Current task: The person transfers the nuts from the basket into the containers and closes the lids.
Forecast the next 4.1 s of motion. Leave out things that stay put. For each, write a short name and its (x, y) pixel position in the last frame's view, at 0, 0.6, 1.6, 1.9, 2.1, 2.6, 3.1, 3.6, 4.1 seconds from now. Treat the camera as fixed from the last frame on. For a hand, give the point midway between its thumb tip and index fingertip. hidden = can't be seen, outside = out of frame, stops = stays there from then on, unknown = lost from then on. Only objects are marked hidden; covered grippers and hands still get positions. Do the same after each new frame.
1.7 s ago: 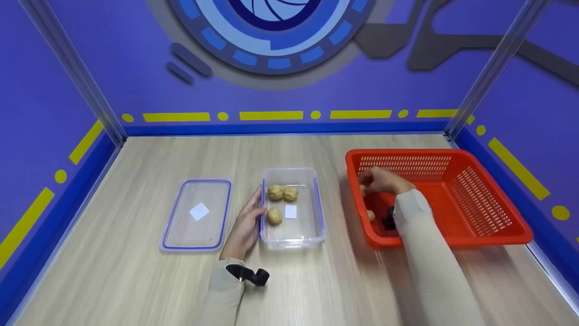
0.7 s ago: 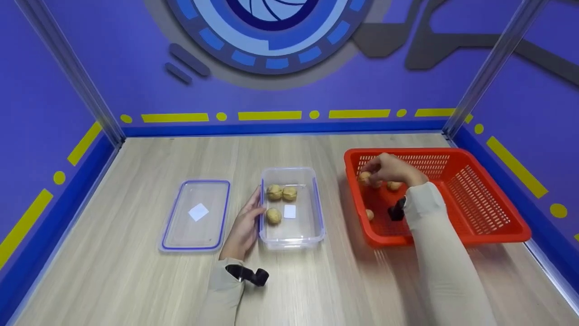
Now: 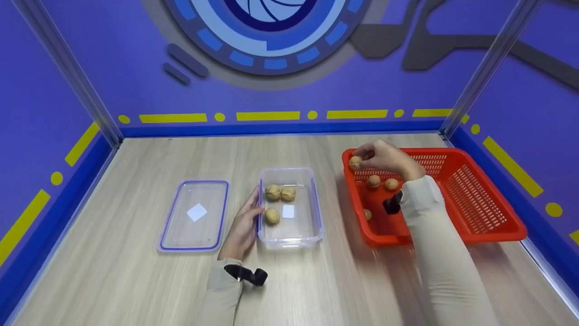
light brown walnut: (355, 162) (332, 165) (288, 185) (280, 191) (276, 196) (273, 201) (273, 206) stops
right hand: (357, 166) (333, 169) (292, 189) (285, 193) (282, 197) (277, 203) (276, 209) (276, 210) (285, 196)

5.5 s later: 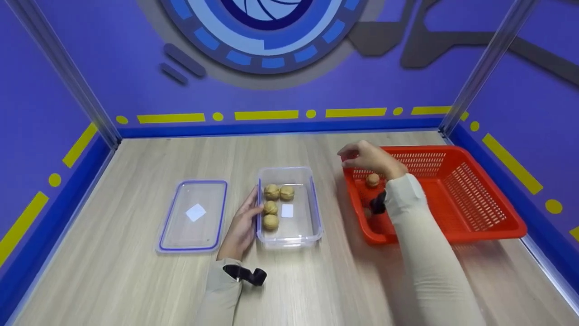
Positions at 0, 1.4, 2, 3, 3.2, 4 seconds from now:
light brown walnut: (373, 179) (372, 180) (373, 186) (373, 177) (373, 174) (365, 165)
right hand: (343, 165) (374, 184) (374, 191) (375, 181) (374, 178) (366, 171)

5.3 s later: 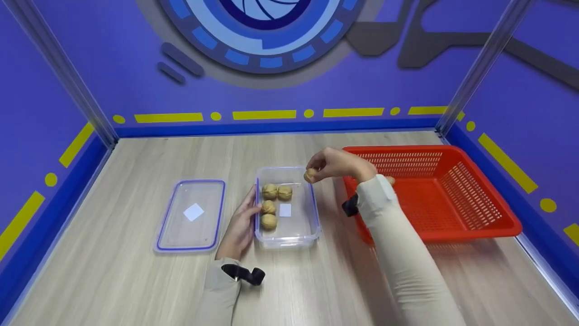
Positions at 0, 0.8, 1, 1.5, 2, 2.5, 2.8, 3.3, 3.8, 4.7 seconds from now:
light brown walnut: (310, 176) (285, 191) (283, 193) (281, 201) stops
right hand: (312, 181) (289, 195) (287, 198) (285, 204) (287, 209) (287, 207) (287, 202) (291, 190) (312, 175) (362, 165)

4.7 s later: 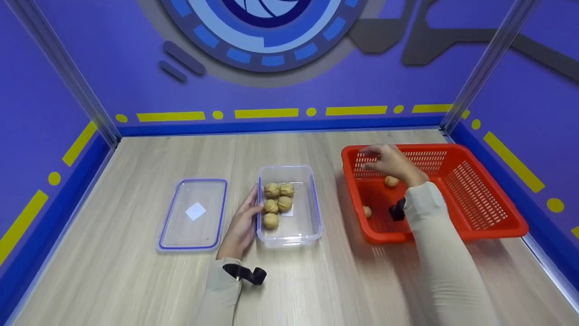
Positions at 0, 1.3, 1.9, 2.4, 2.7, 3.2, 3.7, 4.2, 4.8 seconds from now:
light brown walnut: (391, 181) (391, 181) (390, 188) (390, 186) (389, 183) (380, 173) (364, 166) (339, 167) (307, 179)
right hand: (365, 164) (389, 184) (391, 190) (391, 189) (390, 186) (382, 178) (367, 171) (341, 172) (310, 184)

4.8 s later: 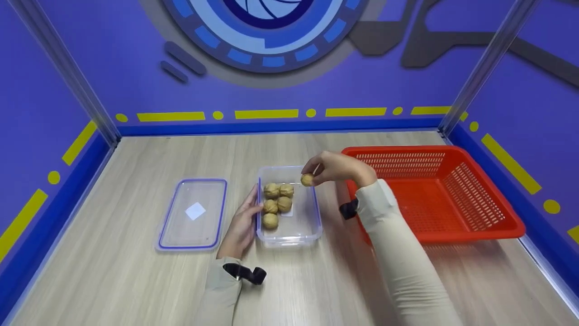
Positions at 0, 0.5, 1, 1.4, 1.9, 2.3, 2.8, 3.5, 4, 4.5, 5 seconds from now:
light brown walnut: (307, 179) (291, 192) (285, 204) (284, 208) (286, 211) (287, 214) stops
right hand: (310, 185) (295, 196) (290, 207) (288, 211) (289, 215) (292, 217) (291, 217) (296, 199) (317, 184) (345, 181) (363, 188)

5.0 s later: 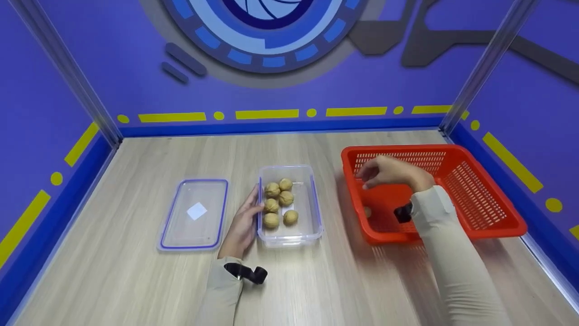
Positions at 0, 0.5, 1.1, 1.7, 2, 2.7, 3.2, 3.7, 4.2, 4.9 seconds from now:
light brown walnut: (367, 212) (367, 212) (367, 212) (367, 212) (366, 210) (372, 196) (369, 182) (359, 170) (340, 167) (308, 179)
right hand: (363, 187) (367, 202) (366, 213) (367, 216) (368, 216) (373, 201) (371, 187) (362, 173) (343, 172) (309, 184)

